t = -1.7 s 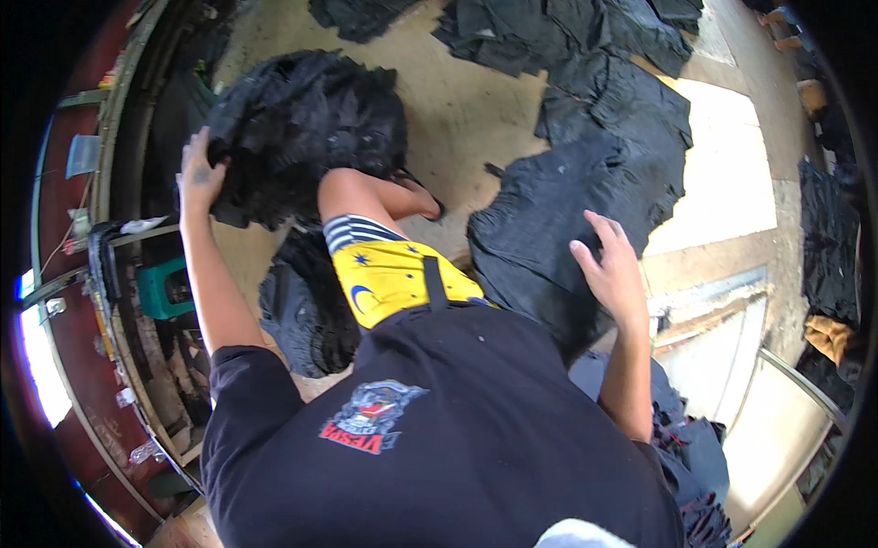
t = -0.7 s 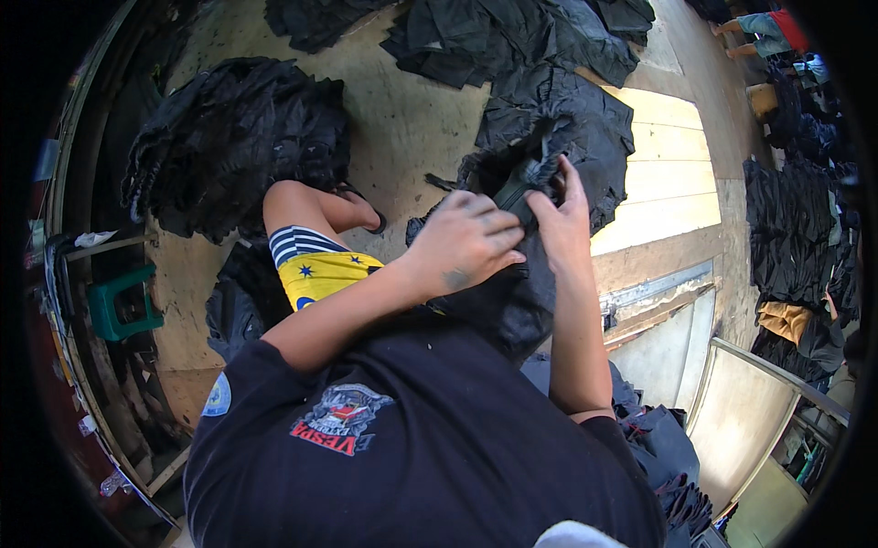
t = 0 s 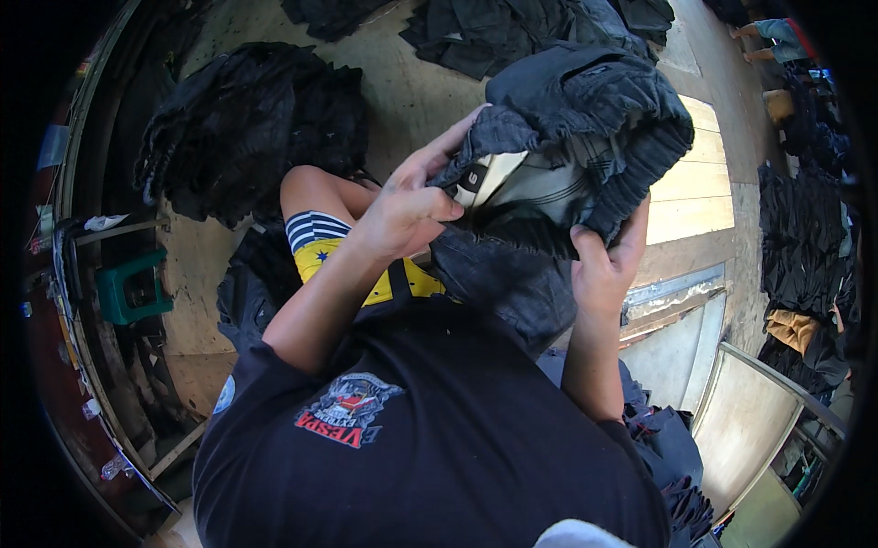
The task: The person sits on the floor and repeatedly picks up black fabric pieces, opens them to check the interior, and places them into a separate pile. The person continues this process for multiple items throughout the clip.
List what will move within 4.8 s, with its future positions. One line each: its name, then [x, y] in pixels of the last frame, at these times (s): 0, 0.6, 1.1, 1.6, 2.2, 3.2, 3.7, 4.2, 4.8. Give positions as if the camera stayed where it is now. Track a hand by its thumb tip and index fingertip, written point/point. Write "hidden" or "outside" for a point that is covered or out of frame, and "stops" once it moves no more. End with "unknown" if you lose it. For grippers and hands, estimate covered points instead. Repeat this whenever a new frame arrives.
black elastic-waist shorts: [569, 151] [555, 177] [498, 191] [128, 263] [247, 130] stops
black drawstring shorts: hidden hidden hidden [515, 237] [515, 237] [573, 174] [520, 2] [414, 131] [414, 131]
black elastic-waist shorts: hidden hidden hidden hidden hidden hidden [507, 242] [507, 242] [511, 223]
left hand: [452, 211]/[494, 116] [461, 205]/[476, 120] [468, 204]/[456, 110] [98, 380]/[80, 365] [326, 229]/[312, 209] [497, 213]/[489, 192] [411, 10]/outside [436, 215]/[419, 208] [465, 177]/[464, 166]
right hand: [577, 230]/[627, 168] [559, 230]/[609, 173] [509, 246]/[540, 160] [483, 192]/[476, 171] [560, 201]/[562, 182] [608, 135]/[634, 105] [489, 20]/outside [557, 211]/[545, 199] [545, 198]/[538, 191]

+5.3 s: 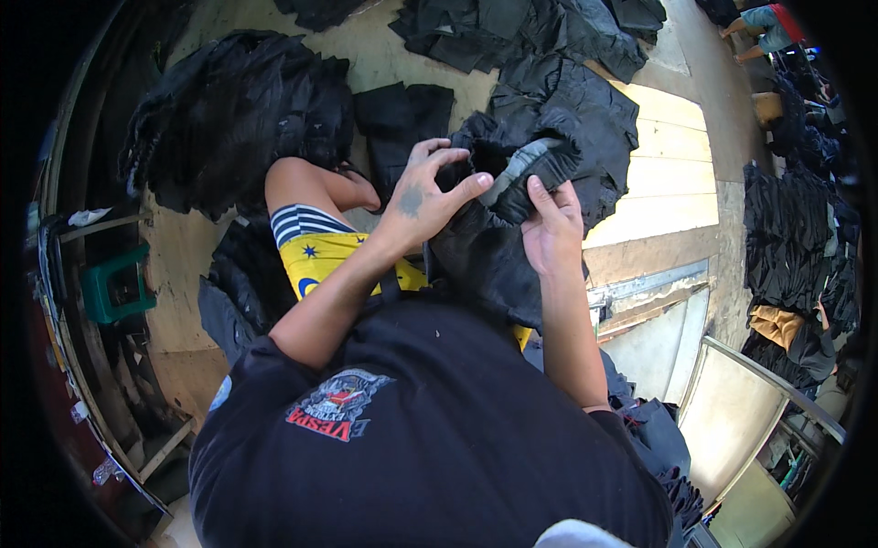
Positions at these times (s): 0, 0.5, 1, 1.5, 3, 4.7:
black elastic-waist shorts: [508, 199] [534, 192] [502, 204] [192, 181] [240, 123] [240, 123]
dark gray shorts: hidden hidden hidden [432, 181] [432, 181] [108, 355]
left hand: [489, 182]/[460, 151] [454, 208]/[456, 123] [450, 144]/[437, 89] [120, 240]/[117, 213] [419, 173]/[411, 151] [120, 421]/[105, 410]
right hand: [537, 182]/[535, 159] [557, 236]/[565, 181] [518, 227]/[498, 174] [484, 160]/[489, 159] [525, 86]/[522, 89] [477, 154]/[476, 156]

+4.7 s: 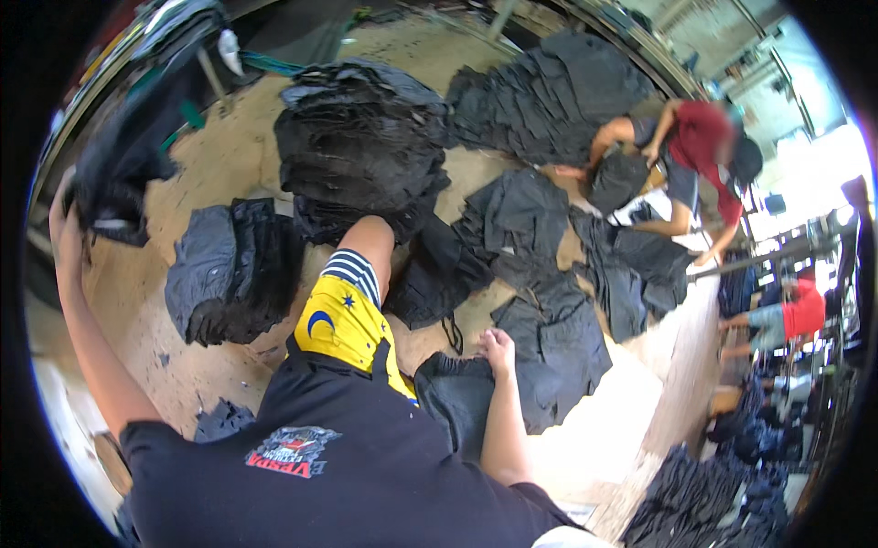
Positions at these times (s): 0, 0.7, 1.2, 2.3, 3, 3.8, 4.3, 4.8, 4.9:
dark gray shorts: [130, 151] [228, 264] [269, 251] stops
black shorts: [460, 397] [460, 397] [460, 397] [503, 191] [531, 226] stops
stack of dark shorts: [556, 342] [556, 342] [556, 342] [556, 342] [556, 342] [558, 348] [570, 355] [598, 378] [567, 389]
black elastic-waist shorts: hidden hidden hidden hidden [601, 349] [579, 352] [592, 356] [616, 382] [591, 394]
left hand: [79, 196]/[81, 168] [197, 289]/[185, 278] [324, 231]/[315, 196] [496, 238]/[513, 229] [522, 382]/[529, 365] [538, 397]/[546, 388] [539, 393]/[548, 382] [510, 393]/[523, 379] [435, 386]/[446, 384]
right hand: [486, 331]/[484, 332] [539, 385]/[554, 405] [554, 363]/[549, 378] [536, 420]/[538, 417] [509, 413]/[510, 413] [552, 362]/[529, 374] [574, 368]/[569, 363] [617, 437]/[614, 418] [581, 484]/[581, 455]

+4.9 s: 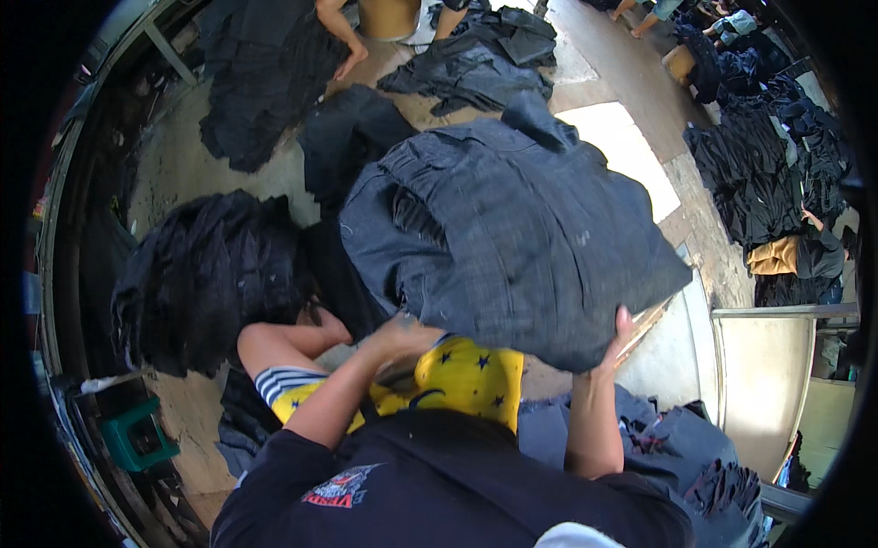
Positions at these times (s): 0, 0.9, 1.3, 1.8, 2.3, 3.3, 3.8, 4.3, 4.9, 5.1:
stack of dark shorts: [514, 240] [478, 320] [428, 344] stops
black elastic-waist shorts: [528, 233] [483, 287] [448, 233] [287, 154] [344, 164] stops
black elastic-waist shorts: hidden hidden hidden [478, 311] [478, 311] [497, 305] [479, 335] [293, 336] [247, 458] [267, 445]
left hand: [433, 350]/[442, 334] [453, 310]/[448, 362] [397, 155]/[397, 133] [301, 143]/[303, 118] [354, 327]/[353, 311] [475, 333]/[463, 276] [406, 339]/[428, 244] [201, 353]/[193, 331] [273, 494]/[245, 478] [297, 465]/[277, 466]
right hand: [623, 315]/[597, 280] [504, 345]/[511, 314] [513, 302]/[525, 257] [564, 314]/[569, 295] [485, 364]/[492, 314] [561, 289]/[534, 264] [532, 329]/[526, 282] [393, 403]/[365, 371] [461, 331]/[464, 279] [475, 340]/[478, 287]

